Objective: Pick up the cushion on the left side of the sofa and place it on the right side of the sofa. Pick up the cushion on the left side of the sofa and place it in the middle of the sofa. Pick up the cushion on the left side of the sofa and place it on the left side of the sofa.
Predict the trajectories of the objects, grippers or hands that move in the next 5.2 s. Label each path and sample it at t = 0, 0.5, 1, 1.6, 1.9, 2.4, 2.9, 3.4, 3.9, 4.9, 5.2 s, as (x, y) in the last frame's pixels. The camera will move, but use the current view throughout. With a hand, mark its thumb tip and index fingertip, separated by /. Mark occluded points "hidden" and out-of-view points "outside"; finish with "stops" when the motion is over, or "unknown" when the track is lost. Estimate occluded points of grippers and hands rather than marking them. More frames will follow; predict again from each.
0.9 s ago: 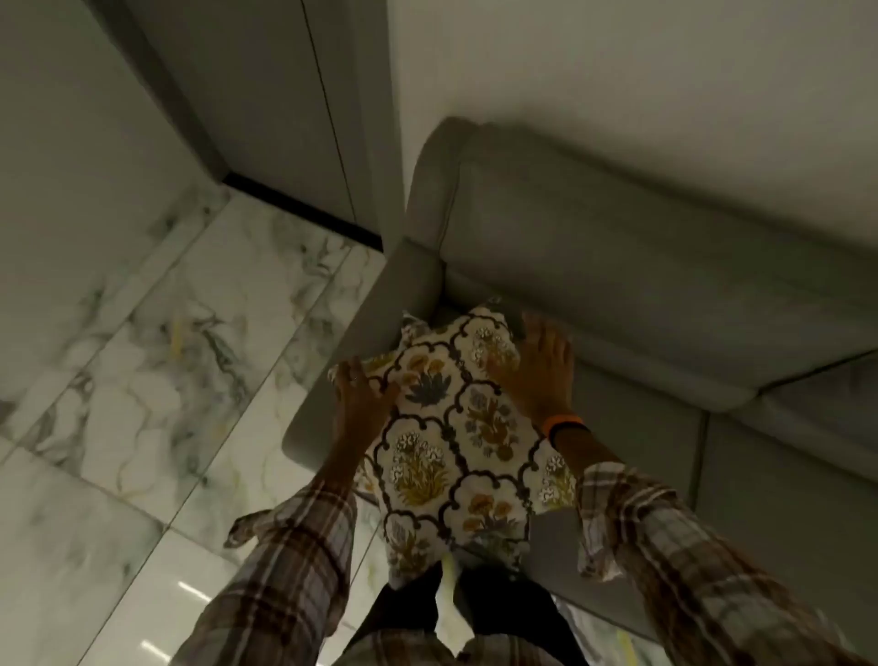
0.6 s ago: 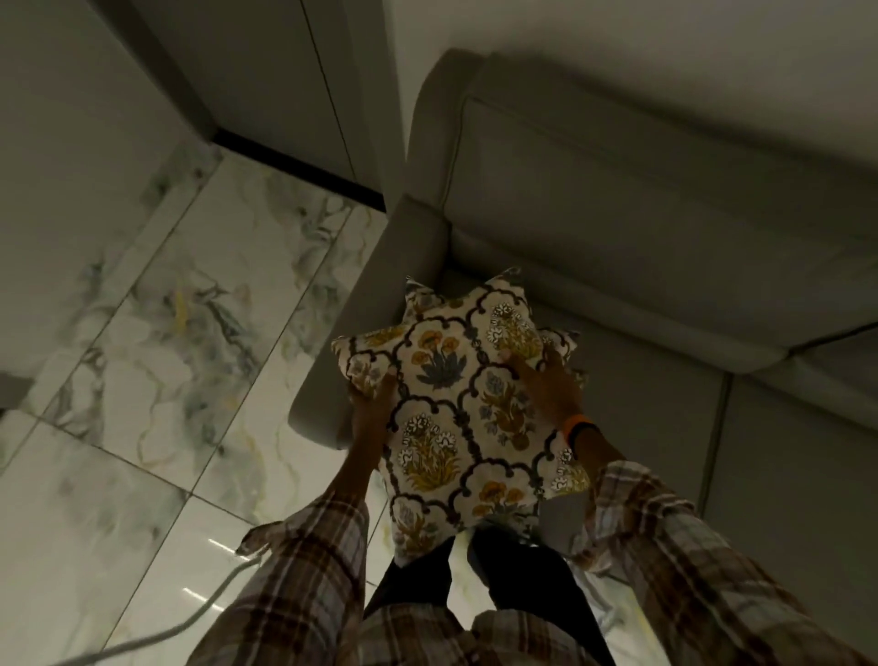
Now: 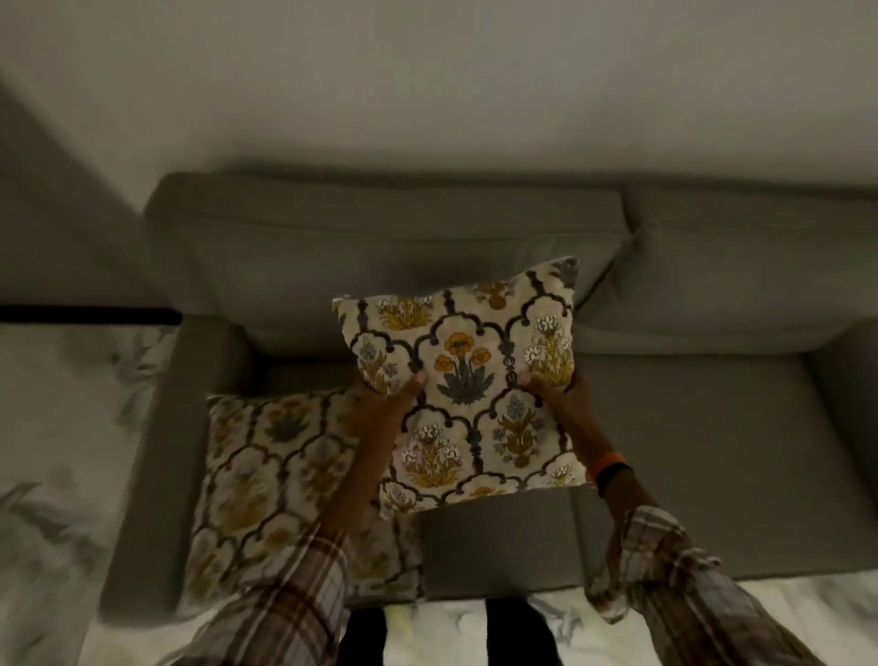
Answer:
floral patterned cushion: (466, 391) (580, 361) (575, 359) (566, 360) stops
floral patterned cushion: (281, 488) (281, 488) (281, 488) (281, 488) (306, 485) (410, 411) (678, 393) (809, 355) (819, 363) hidden hidden
floral patterned cushion: hidden (411, 435) (411, 435) (411, 435) (411, 435) (411, 435) (411, 435) (411, 435) (411, 435) (411, 435) (339, 495)
left hand: (430, 372)/(371, 360) (559, 380)/(532, 349) (565, 374)/(519, 346) (317, 444)/(280, 423) (267, 451)/(208, 455) (392, 434)/(336, 405) (682, 440)/(642, 406) (793, 389)/(750, 357) (784, 392)/(766, 354) (344, 479)/(317, 451) (303, 472)/(278, 465)
right hand: (520, 377)/(536, 355) (618, 388)/(637, 356) (614, 381)/(644, 357) (359, 459)/(390, 439) (334, 456)/(386, 435) (455, 436)/(480, 394) (800, 388)/(769, 379) outside outside/(874, 385) (403, 478)/(436, 453) (374, 478)/(393, 452)

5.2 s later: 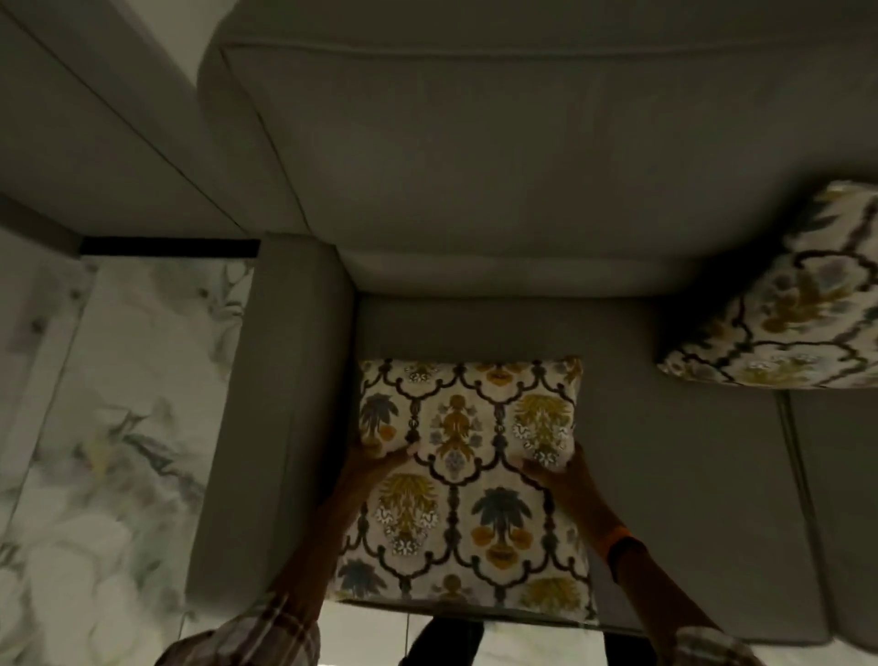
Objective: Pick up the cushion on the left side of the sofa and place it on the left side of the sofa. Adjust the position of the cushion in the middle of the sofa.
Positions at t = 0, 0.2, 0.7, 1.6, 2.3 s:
floral patterned cushion: (803, 302) (803, 302) (803, 302) (803, 302) (845, 296)
floral patterned cushion: (464, 481) (460, 377) (450, 298) (413, 304) (413, 304)
left hand: (419, 449)/(382, 433) (398, 402)/(354, 360) (396, 342)/(359, 295) (655, 412)/(621, 351) (839, 342)/(763, 293)
right hand: (518, 466)/(539, 428) (516, 409)/(548, 352) (489, 309)/(535, 270) (723, 406)/(784, 376) outside

